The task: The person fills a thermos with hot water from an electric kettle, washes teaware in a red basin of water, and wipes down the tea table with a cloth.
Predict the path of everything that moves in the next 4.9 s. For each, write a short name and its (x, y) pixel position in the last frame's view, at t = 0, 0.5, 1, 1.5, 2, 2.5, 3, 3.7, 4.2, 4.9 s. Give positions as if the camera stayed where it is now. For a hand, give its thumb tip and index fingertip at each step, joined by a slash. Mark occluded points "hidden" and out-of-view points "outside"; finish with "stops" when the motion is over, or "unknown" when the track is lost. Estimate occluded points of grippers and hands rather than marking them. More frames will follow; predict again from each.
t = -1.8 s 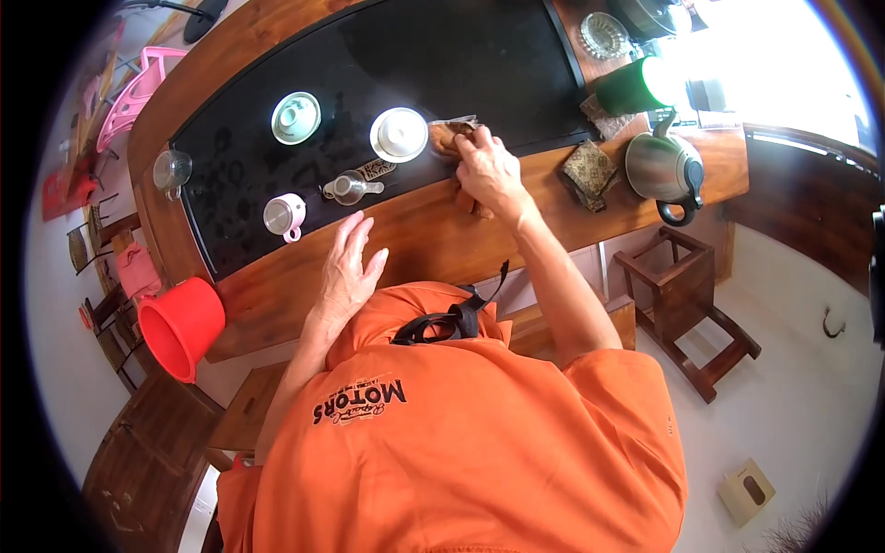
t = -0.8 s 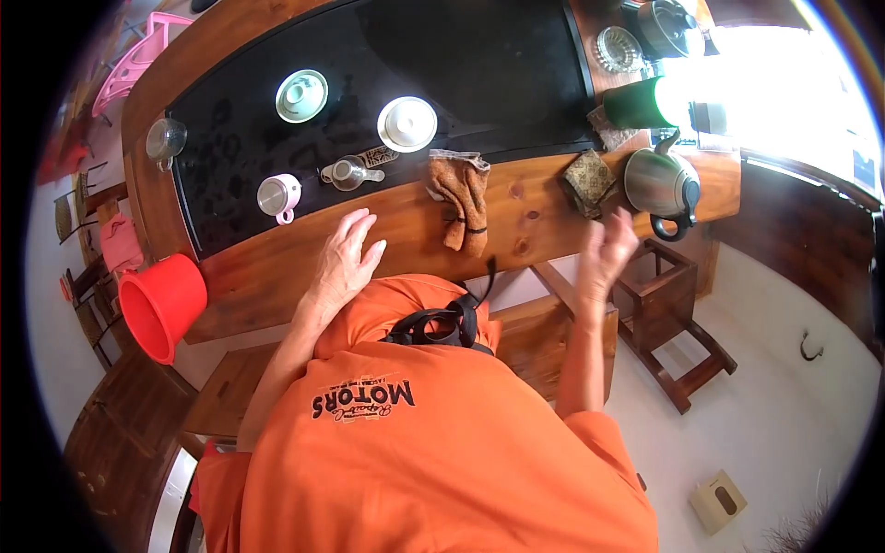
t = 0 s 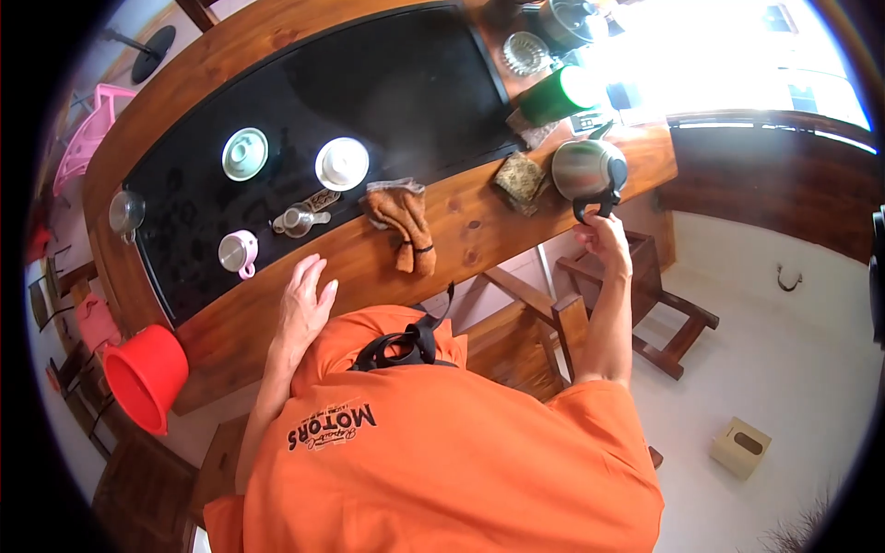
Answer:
steel electric kettle: (588, 171) (606, 217) (475, 130) (476, 74) (461, 75) stops
pink steel-lined mug: (238, 252) (238, 252) (238, 252) (238, 252) (238, 252) (238, 252) (230, 245) (218, 237) (213, 244) (214, 244)
left hand: (332, 285)/(323, 262) (329, 287)/(319, 265) (330, 283)/(319, 261) (323, 287)/(312, 270) (316, 245)/(307, 228) (268, 290)/(266, 298) (231, 266)/(241, 273) (222, 259)/(233, 267) (207, 268)/(221, 266) (212, 266)/(224, 266)
right hand: (588, 214)/(587, 214) (594, 268)/(596, 261) (495, 193)/(497, 190) (478, 119)/(480, 116) (433, 176)/(443, 157) (339, 172)/(328, 144) (358, 181)/(348, 153) (348, 178)/(334, 153) (336, 169)/(334, 156) (334, 173)/(330, 159)

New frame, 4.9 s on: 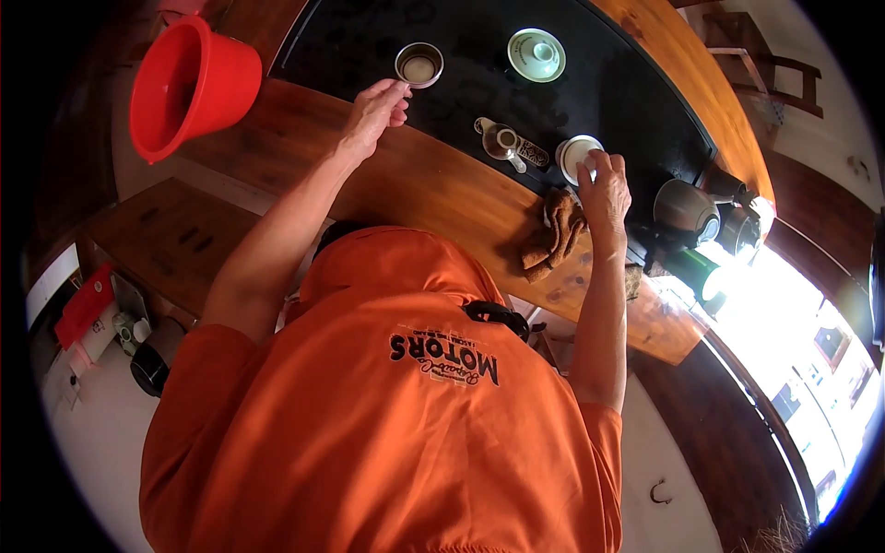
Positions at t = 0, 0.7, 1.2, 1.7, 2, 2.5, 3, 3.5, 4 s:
pink steel-lined mug: (419, 66) (496, 123) (511, 125) (551, 133) (563, 140) (561, 145) (471, 122) (374, 72) (378, 30)
white gaiwan bowl: (578, 160) (578, 160) (579, 161) (594, 165) (597, 166) (586, 163) (533, 118) (474, 76) (416, 44)
white gaiwan lid: (584, 159) (580, 160) (581, 161) (597, 166) (600, 167) hidden hidden hidden (421, 47)
left hand: (403, 82)/(408, 94) (472, 132)/(468, 149) (488, 135)/(482, 151) (530, 140)/(525, 148) (542, 147)/(539, 157) (551, 156)/(544, 167) (467, 144)/(481, 153) (372, 89)/(385, 101) (364, 49)/(372, 60)
right hand: (584, 166)/(592, 155) (560, 175)/(586, 141) (568, 175)/(588, 147) (586, 186)/(601, 149) (595, 188)/(603, 146) (596, 177)/(592, 146) (494, 142)/(496, 101) (388, 82)/(400, 56) (393, 55)/(411, 20)

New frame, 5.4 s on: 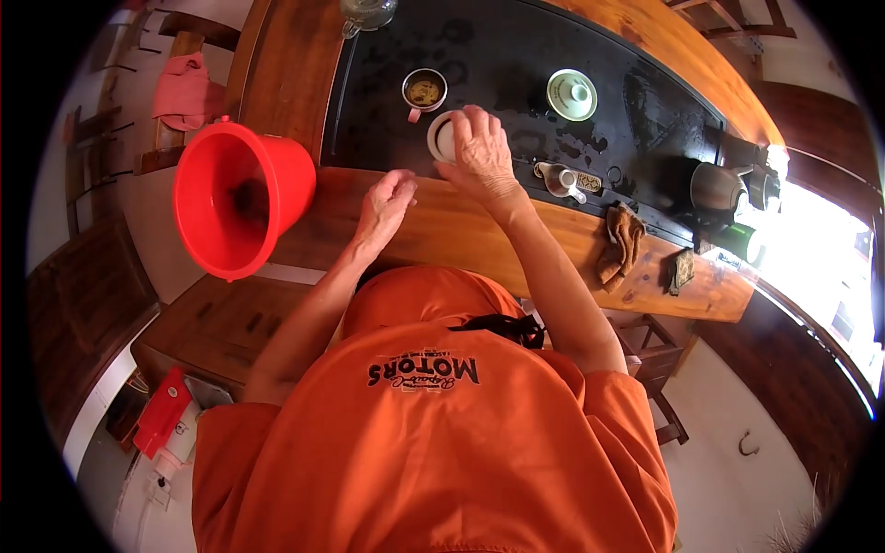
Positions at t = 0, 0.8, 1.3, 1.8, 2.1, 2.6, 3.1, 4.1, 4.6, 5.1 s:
brown cloth: (621, 243) (621, 243) (621, 243) (621, 243) (621, 243) (621, 243) (621, 243) (659, 196) (625, 137) (660, 68)
white gaiwan bowl: (447, 138) (469, 121) stops
white gaiwan lid: (449, 138) (473, 121) stops
pale green gaiwan bowl: (571, 95) (571, 95) (571, 95) (571, 95) (559, 95) (515, 105) (527, 103) stops
pale green gaiwan lid: (575, 93) (570, 92) (597, 84) (569, 91) (561, 93) (518, 104) (527, 101) stops
left hand: (410, 182)/(414, 176) (411, 200)/(414, 195) (411, 197)/(412, 198) (411, 195)/(413, 198) (411, 195)/(413, 198) (411, 195)/(414, 197) (411, 196)/(412, 200) (414, 197)/(411, 198) (429, 210)/(428, 212) (457, 220)/(459, 220)
right hand: (443, 161)/(453, 112) (569, 97)/(582, 82) (602, 86)/(610, 74) (566, 103)/(577, 75) (555, 114)/(561, 64) (525, 123)/(514, 72) (520, 143)/(553, 79) (651, 212)/(657, 195) (632, 158)/(625, 140) (658, 85)/(659, 69)

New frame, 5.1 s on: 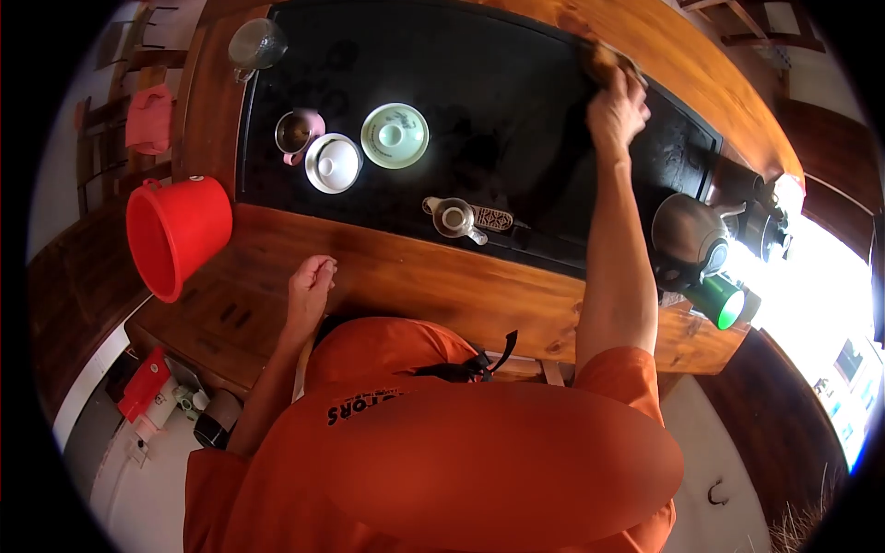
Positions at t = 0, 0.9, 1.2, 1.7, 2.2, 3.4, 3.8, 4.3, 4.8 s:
brown cloth: (611, 65) (531, 220) (588, 237) (537, 250) (574, 251) (635, 295) (578, 280) (565, 280) (495, 208)
pale green gaiwan bowl: (394, 137) (401, 138) (399, 136) (408, 137) (406, 137) (612, 215) (605, 214) (596, 206) (596, 206)
pale green gaiwan lid: (393, 134) (397, 134) (395, 133) (407, 134) (407, 135) (615, 215) (607, 214) (600, 206) (600, 206)
left hand: (329, 264)/(335, 262) (393, 143)/(388, 101) (391, 144)/(385, 96) (403, 168)/(429, 106) (392, 161)/(430, 110) (588, 224)/(632, 200) (578, 218)/(627, 203) (513, 219)/(521, 186) (454, 258)/(465, 246)
right hand: (609, 89)/(612, 67) (555, 231)/(532, 216) (611, 255)/(592, 230) (551, 261)/(539, 236) (556, 256)/(566, 233) (605, 303)/(625, 280) (544, 288)/(556, 263) (551, 292)/(561, 262) (514, 213)/(504, 181)

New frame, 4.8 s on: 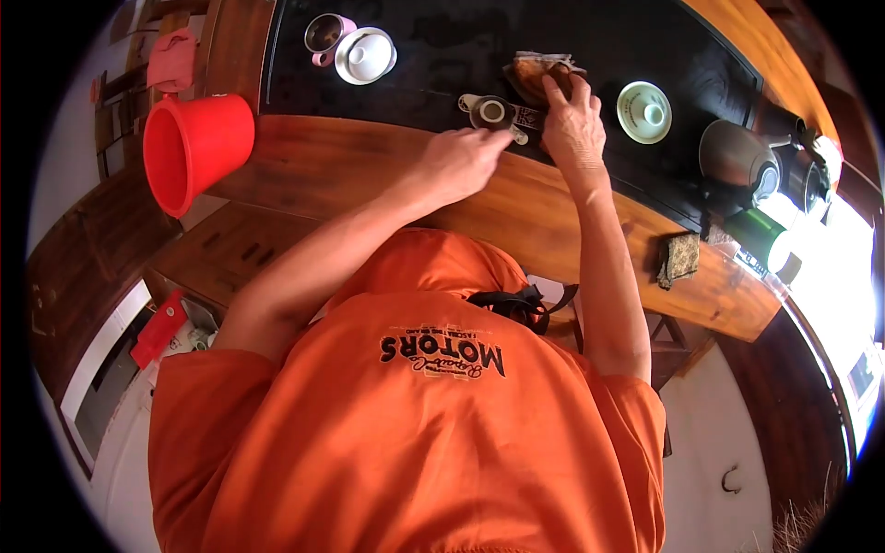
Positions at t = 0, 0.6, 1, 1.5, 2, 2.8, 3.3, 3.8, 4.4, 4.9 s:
brown cloth: (541, 75) (540, 80) (536, 82) (567, 154) (667, 195) (526, 125) (499, 130) (506, 124) (510, 122) (563, 127)
metal tea strainer: (492, 113) (492, 114) (477, 118) (470, 113) (461, 118) (425, 137) (213, 127) (209, 132) (199, 139) (191, 145)
left hand: (493, 151)/(505, 138) (513, 159)/(509, 144) (477, 153)/(458, 143) (464, 141)/(442, 150) (450, 142)/(432, 141) (416, 166)/(412, 178) (181, 198)/(191, 200) (177, 158)/(181, 153) (210, 144)/(213, 138) (166, 165)/(174, 168)
right hand: (558, 111)/(547, 77) (557, 111)/(544, 80) (552, 118)/(538, 85) (580, 191)/(570, 157) (658, 219)/(675, 197) (523, 160)/(531, 132) (509, 156)/(507, 118) (517, 156)/(520, 117) (510, 157)/(517, 121) (550, 149)/(577, 111)

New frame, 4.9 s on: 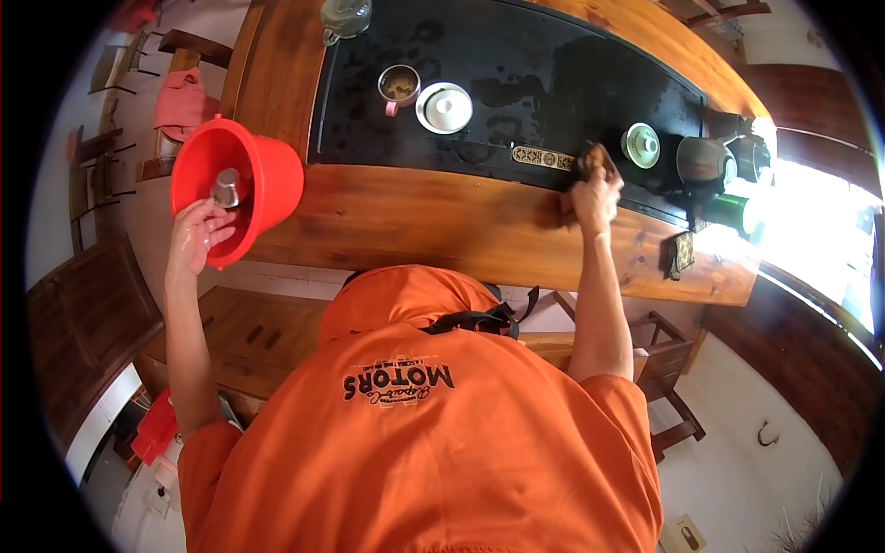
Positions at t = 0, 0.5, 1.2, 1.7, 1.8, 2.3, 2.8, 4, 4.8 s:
brown cloth: (592, 166) (534, 157) (527, 156) (527, 154) (527, 154) (605, 170) (558, 165) (542, 157) (599, 188)
metal tea strainer: (228, 188) (220, 187) (249, 184) (254, 182) (250, 183) (216, 192) hidden (623, 153) (627, 169)
left hand: (209, 200)/(218, 207) (213, 204)/(216, 192) (232, 195)/(241, 178) (239, 186)/(237, 187) (233, 187)/(238, 190) (202, 206)/(196, 186) (224, 200)/(232, 193) (619, 165)/(622, 167) (592, 180)/(593, 177)
right hand: (585, 184)/(600, 152) (539, 180)/(535, 154) (536, 179)/(536, 152) (535, 179)/(534, 152) (534, 179)/(534, 152) (598, 184)/(611, 164) (560, 190)/(562, 164) (560, 199)/(557, 199) (607, 214)/(610, 189)

